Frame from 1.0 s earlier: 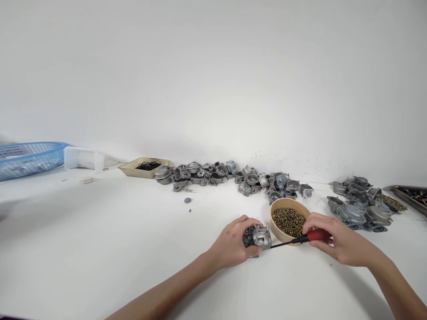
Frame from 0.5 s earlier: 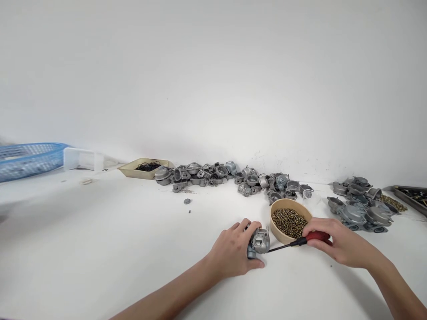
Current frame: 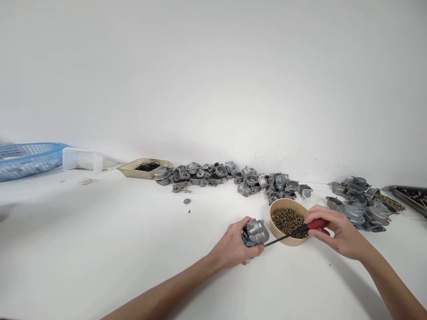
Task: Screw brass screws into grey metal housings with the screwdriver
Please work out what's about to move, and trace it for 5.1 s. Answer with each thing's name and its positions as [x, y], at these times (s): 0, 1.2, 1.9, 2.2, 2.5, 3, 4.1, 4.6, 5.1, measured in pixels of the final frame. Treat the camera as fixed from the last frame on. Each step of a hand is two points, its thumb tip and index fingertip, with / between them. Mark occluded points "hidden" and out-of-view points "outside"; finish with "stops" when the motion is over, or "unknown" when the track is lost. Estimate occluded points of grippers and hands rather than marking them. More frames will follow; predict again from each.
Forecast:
right hand: [309, 229]/[305, 227] [308, 219]/[304, 220] [308, 222]/[302, 222] [307, 217]/[303, 223] [306, 215]/[302, 221] [307, 219]/[302, 221] stops

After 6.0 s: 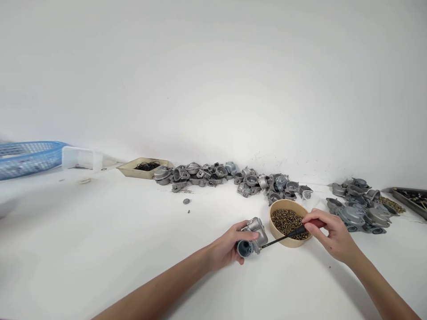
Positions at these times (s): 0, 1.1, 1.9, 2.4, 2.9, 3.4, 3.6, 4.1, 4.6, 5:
red-handled screwdriver: [296, 232] [306, 223] [304, 221] [303, 221] [304, 222] [303, 222] [303, 222] [296, 221] stops
grey metal housing: [252, 236] [261, 245] [259, 245] [259, 246] [258, 245] [260, 247] [260, 246] [256, 239] stops
left hand: [262, 236]/[259, 228] [264, 262]/[263, 232] [260, 262]/[260, 231] [261, 264]/[260, 230] [263, 263]/[260, 231] [261, 266]/[262, 232] [261, 264]/[262, 231] [257, 254]/[257, 227] stops
right hand: [306, 222]/[304, 226] [322, 211]/[319, 219] [320, 209]/[316, 216] [319, 209]/[314, 216] [319, 209]/[315, 217] [318, 209]/[313, 217] [319, 210]/[313, 217] [311, 210]/[305, 212] [310, 213]/[301, 212] [311, 211]/[304, 215]

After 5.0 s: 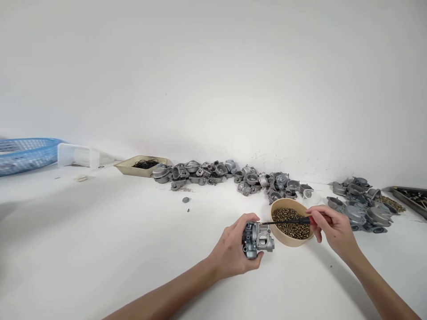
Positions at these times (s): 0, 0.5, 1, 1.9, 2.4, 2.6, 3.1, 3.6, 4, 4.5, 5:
red-handled screwdriver: [297, 221] [296, 221] [295, 221] [296, 220] [296, 220] [295, 221] [295, 221] [295, 224] [295, 226] [297, 229] [299, 235]
left hand: [258, 252]/[258, 223] [257, 249]/[259, 224] [257, 247]/[259, 225] [257, 249]/[260, 226] [255, 246]/[261, 224] [255, 245]/[260, 223] [249, 244]/[261, 224] [249, 238]/[260, 222] [247, 233]/[258, 223] [247, 231]/[258, 224] [250, 230]/[258, 232]
right hand: [313, 211]/[306, 214] [309, 213]/[301, 212] [311, 216]/[302, 217] [312, 215]/[303, 213] [312, 216]/[303, 215] [309, 213]/[301, 217] [307, 217]/[300, 220] [303, 222]/[300, 224] [303, 225]/[300, 228] [303, 231]/[300, 232] [309, 236]/[303, 240]

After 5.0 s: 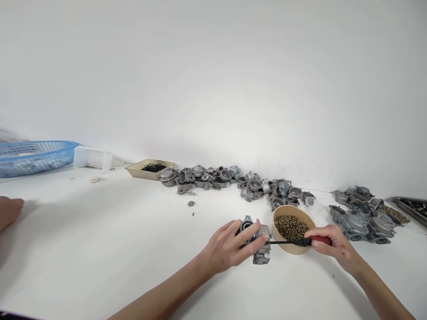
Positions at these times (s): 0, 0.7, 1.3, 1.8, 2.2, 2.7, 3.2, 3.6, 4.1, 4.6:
red-handled screwdriver: [300, 242] [301, 237] [299, 221] stops
grey metal housing: [256, 241] [259, 238] [254, 230] [252, 231] [261, 251] [264, 259] [264, 256] [267, 276] [414, 229] [417, 235]
left hand: [254, 235]/[262, 237] [252, 232]/[263, 232] [261, 244]/[257, 220] [258, 235]/[251, 226] [262, 260]/[265, 239] [267, 271]/[273, 237] [273, 283]/[268, 222] [271, 292]/[278, 236] [263, 264]/[268, 262] [257, 264]/[266, 273]
right hand: [310, 242]/[304, 246] [309, 236]/[303, 242] [304, 225]/[300, 220] [305, 229]/[297, 217] [290, 259]/[279, 229] [275, 262]/[270, 230] [274, 277]/[280, 225] [280, 284]/[267, 260] [394, 234]/[413, 203] [404, 217]/[414, 218]

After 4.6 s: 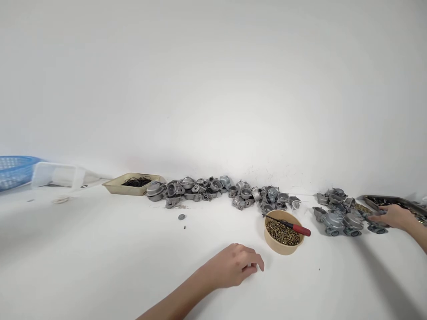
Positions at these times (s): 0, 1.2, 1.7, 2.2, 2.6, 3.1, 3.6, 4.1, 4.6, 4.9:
left hand: [252, 267]/[261, 274] [253, 267]/[260, 275] [249, 253]/[254, 256] [244, 198]/[242, 201] [232, 188]/[231, 188] [243, 198]/[241, 197] stops
right hand: [370, 210]/[377, 209] [366, 198]/[371, 205] [236, 286]/[253, 289] [234, 275]/[245, 281] [235, 275]/[248, 279] [235, 273]/[250, 279] [234, 273]/[249, 280] outside outside outside/[169, 298]

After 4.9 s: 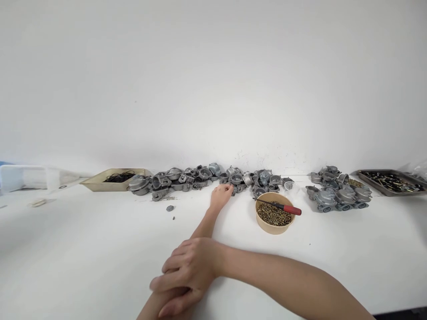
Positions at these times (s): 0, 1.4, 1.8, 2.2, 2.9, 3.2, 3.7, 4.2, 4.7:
left hand: [234, 187]/[231, 185] [234, 187]/[231, 186] [234, 188]/[231, 186] [234, 188]/[231, 186] [244, 197]/[242, 194] [249, 201]/[246, 197] [251, 197]/[248, 196] [246, 185]/[245, 187] [219, 166]/[222, 173]
right hand: [149, 315]/[158, 286] outside/[154, 288] [140, 317]/[155, 287] [139, 317]/[159, 287] outside/[166, 298] outside/[166, 297] outside/[166, 297] outside/[162, 296] outside

